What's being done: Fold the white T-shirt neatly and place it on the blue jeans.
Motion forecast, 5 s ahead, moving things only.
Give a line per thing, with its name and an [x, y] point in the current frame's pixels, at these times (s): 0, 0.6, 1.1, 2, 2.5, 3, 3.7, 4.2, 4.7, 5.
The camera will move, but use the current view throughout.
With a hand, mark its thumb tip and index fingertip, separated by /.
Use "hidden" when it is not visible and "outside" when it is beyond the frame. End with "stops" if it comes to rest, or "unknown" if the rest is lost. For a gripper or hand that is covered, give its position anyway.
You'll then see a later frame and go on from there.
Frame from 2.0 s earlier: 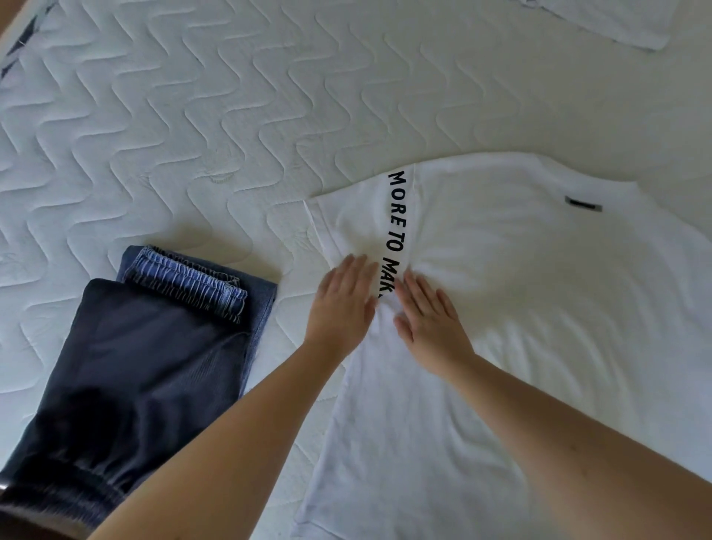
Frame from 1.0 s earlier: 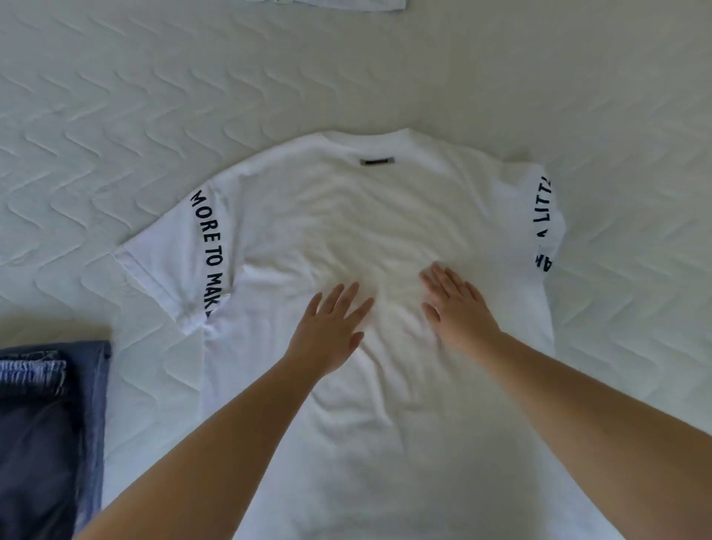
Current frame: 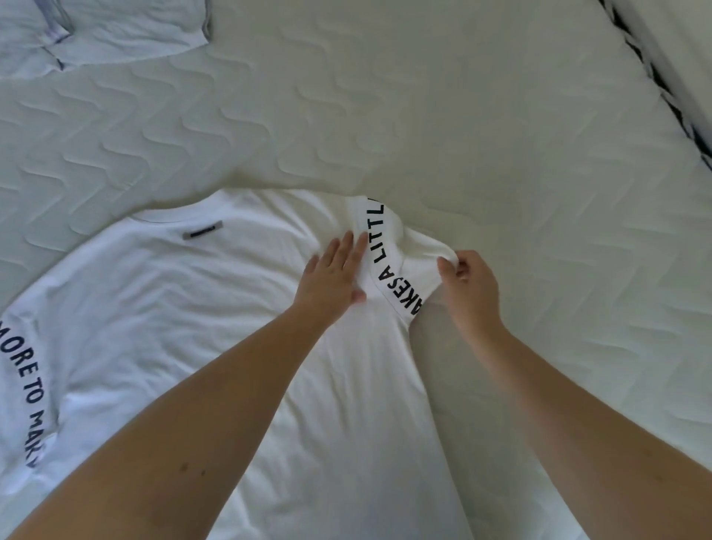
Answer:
white T-shirt with black lettering: [250, 390] [263, 384] [275, 378] [269, 369] [268, 374] [262, 373] [262, 376] [258, 384] [257, 384] [235, 387]
left hand: [364, 292]/[358, 232] [395, 255]/[405, 229] [409, 232]/[394, 219] [364, 203]/[367, 196] [373, 198]/[376, 194] [314, 198]/[312, 181] [342, 206]/[342, 198] [366, 199]/[364, 197] [362, 198]/[345, 209] [322, 231]/[323, 195]
right hand: [443, 261]/[447, 269] [431, 299]/[439, 295] [439, 281]/[438, 290] [475, 233]/[484, 218] [450, 288]/[453, 294] [434, 296]/[450, 290] [445, 298]/[456, 293] [446, 297]/[450, 289] [413, 292]/[412, 283] [320, 339]/[308, 332]

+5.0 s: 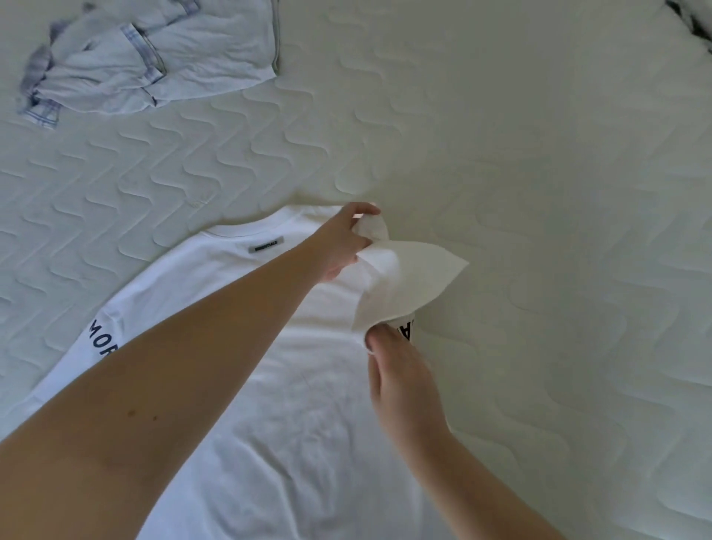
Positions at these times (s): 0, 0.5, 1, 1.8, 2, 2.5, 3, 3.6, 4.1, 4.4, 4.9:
white T-shirt with black lettering: [295, 395] [279, 393] [274, 400] [264, 419] [269, 428] [271, 435] [278, 445] [285, 444] [277, 451] [270, 450] [272, 464]
left hand: [377, 248]/[380, 214] [325, 281]/[307, 263] [303, 262]/[306, 243] [225, 340]/[227, 319] [242, 352]/[241, 356] [327, 388]/[318, 392] [317, 416]/[308, 419] [410, 441]/[407, 446] [397, 491]/[391, 478] [374, 514]/[383, 513] outside
right hand: [376, 354]/[365, 347] [325, 402]/[309, 385] [323, 389]/[314, 349] [326, 385]/[320, 351] [338, 394]/[334, 346] [382, 426]/[376, 376] [418, 491]/[419, 424] outside outside outside outside

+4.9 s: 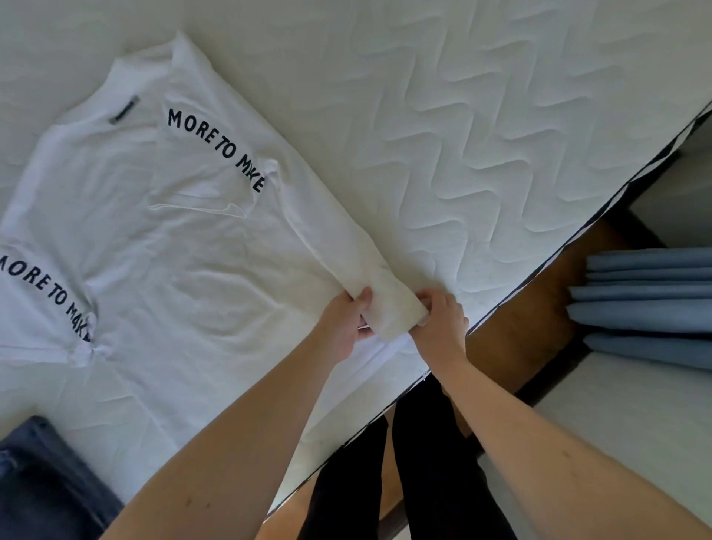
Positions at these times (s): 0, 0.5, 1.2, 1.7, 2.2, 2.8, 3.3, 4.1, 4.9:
white T-shirt with black lettering: [222, 256] [226, 260] [221, 266] [220, 258] [216, 254] [214, 256] [209, 262] [210, 243] [202, 236]
left hand: [370, 288]/[375, 286] [388, 319]/[382, 319] [361, 308]/[365, 320] [319, 273]/[321, 293] [277, 189]/[255, 172] [213, 211]/[222, 188] [224, 212]/[231, 195] [191, 108]/[180, 118] [198, 54]/[186, 72]
right hand: [409, 324]/[416, 299] [439, 325]/[432, 315] [445, 331]/[433, 305] [383, 332]/[383, 307] [354, 299]/[365, 292] [346, 318]/[352, 309] [344, 298]/[355, 297] [254, 137]/[254, 116] [237, 112]/[245, 114]

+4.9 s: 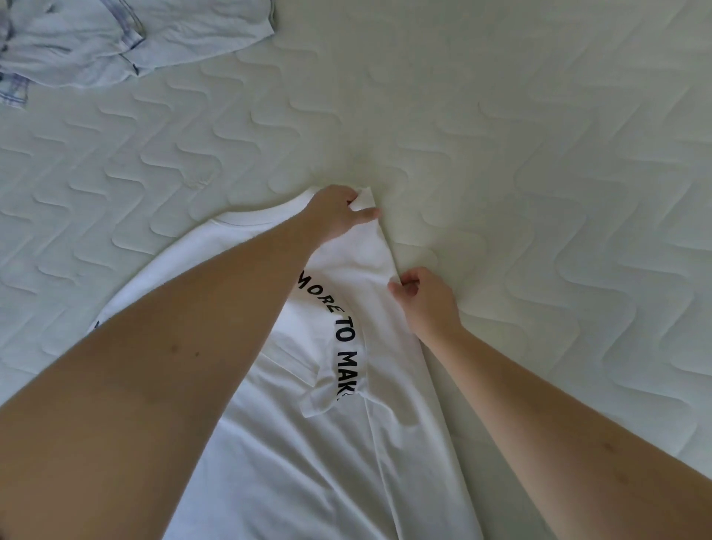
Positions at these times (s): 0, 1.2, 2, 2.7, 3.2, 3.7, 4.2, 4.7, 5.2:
white T-shirt with black lettering: [295, 401] [291, 412] [290, 431] [290, 431] [290, 431] [286, 439] [278, 434] [302, 419] [312, 407]
left hand: [380, 210]/[357, 212] [345, 338]/[345, 299] outside/[403, 496] outside [114, 493]/[116, 456] [71, 401]/[12, 387] [33, 384]/[19, 387] [162, 355]/[173, 345] [158, 285]/[178, 271]
right hand: [393, 280]/[400, 284] [374, 395]/[380, 356] outside outside [234, 497]/[233, 448] [153, 413]/[160, 368] [142, 378]/[152, 351] [209, 320]/[173, 337] [176, 386]/[230, 322]

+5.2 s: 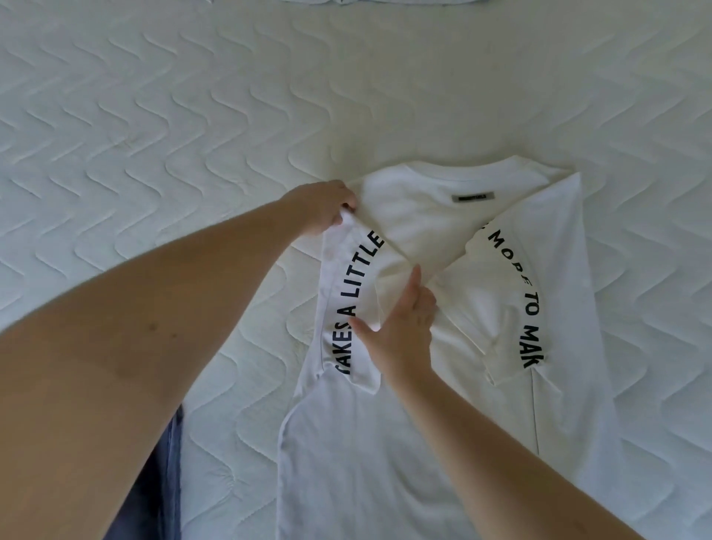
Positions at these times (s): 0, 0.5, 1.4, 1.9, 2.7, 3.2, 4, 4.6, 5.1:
white T-shirt with black lettering: [445, 373] [449, 372] [458, 371] [460, 371] [470, 381] [467, 382] [471, 373] [478, 383] [472, 375]
left hand: [336, 215]/[351, 207] [357, 212]/[349, 200] [359, 197]/[354, 191] [355, 209]/[357, 181] [325, 422]/[314, 418] outside outside outside [380, 466]/[375, 435]
right hand: [352, 316]/[419, 268] [454, 300]/[446, 313] [454, 325]/[455, 316] [447, 329]/[458, 327] [390, 428]/[382, 411] [350, 509]/[347, 490] outside outside [427, 408]/[431, 399]

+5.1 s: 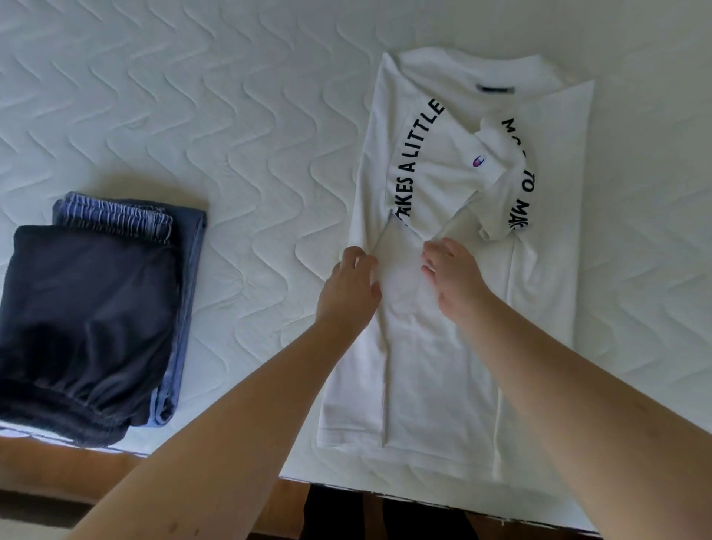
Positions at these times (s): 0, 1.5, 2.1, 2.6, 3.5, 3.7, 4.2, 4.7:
white T-shirt with black lettering: [462, 251] [472, 228] [470, 231] [466, 234] [463, 261] stops
left hand: [373, 282]/[373, 261] [419, 209]/[420, 219] [387, 232]/[397, 221] [354, 323]/[344, 324] [323, 440]/[333, 383] [347, 460]/[330, 388] [334, 439]/[331, 405] [319, 450]/[326, 416]
right hand: [422, 245]/[426, 245] [482, 156]/[478, 137] [423, 270]/[423, 264] [386, 313]/[393, 324] [379, 411]/[370, 402] [378, 414]/[366, 404] [380, 419]/[378, 435] [382, 434]/[388, 448]

